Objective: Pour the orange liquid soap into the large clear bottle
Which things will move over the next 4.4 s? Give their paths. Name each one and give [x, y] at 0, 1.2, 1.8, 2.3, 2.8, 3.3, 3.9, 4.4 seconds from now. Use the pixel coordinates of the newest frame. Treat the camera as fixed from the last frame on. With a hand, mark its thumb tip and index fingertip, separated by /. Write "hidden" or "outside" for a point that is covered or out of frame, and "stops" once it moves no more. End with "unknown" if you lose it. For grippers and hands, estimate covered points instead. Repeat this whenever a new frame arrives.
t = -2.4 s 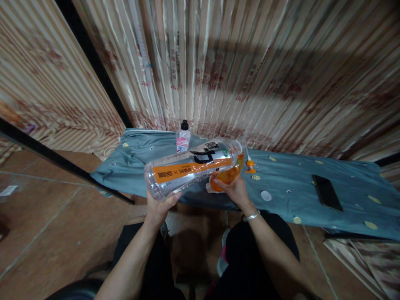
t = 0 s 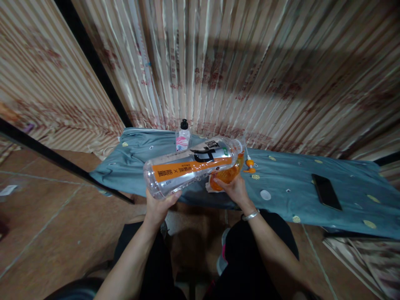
left hand: [181, 189]/[170, 172] [180, 188]/[172, 173] [182, 189]/[175, 176] [183, 190]/[175, 173] [179, 191]/[166, 170] [176, 189]/[162, 168] [178, 190]/[170, 178] [176, 193]/[172, 182]

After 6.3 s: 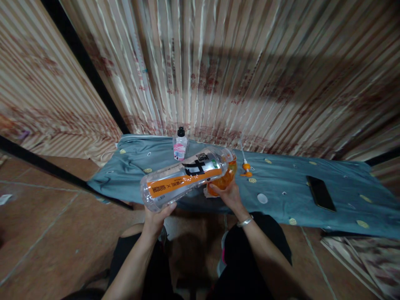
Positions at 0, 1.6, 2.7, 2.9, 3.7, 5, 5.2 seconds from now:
left hand: [173, 201]/[167, 192] [174, 195]/[170, 182] [175, 194]/[171, 185] unknown

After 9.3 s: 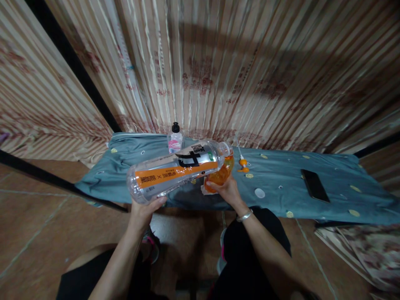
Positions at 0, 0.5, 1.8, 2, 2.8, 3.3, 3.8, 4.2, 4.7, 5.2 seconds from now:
left hand: [167, 193]/[157, 173] [166, 192]/[157, 172] [167, 192]/[158, 172] [167, 192]/[158, 173] [167, 193]/[157, 173] [166, 194]/[156, 184] [164, 194]/[157, 178] stops

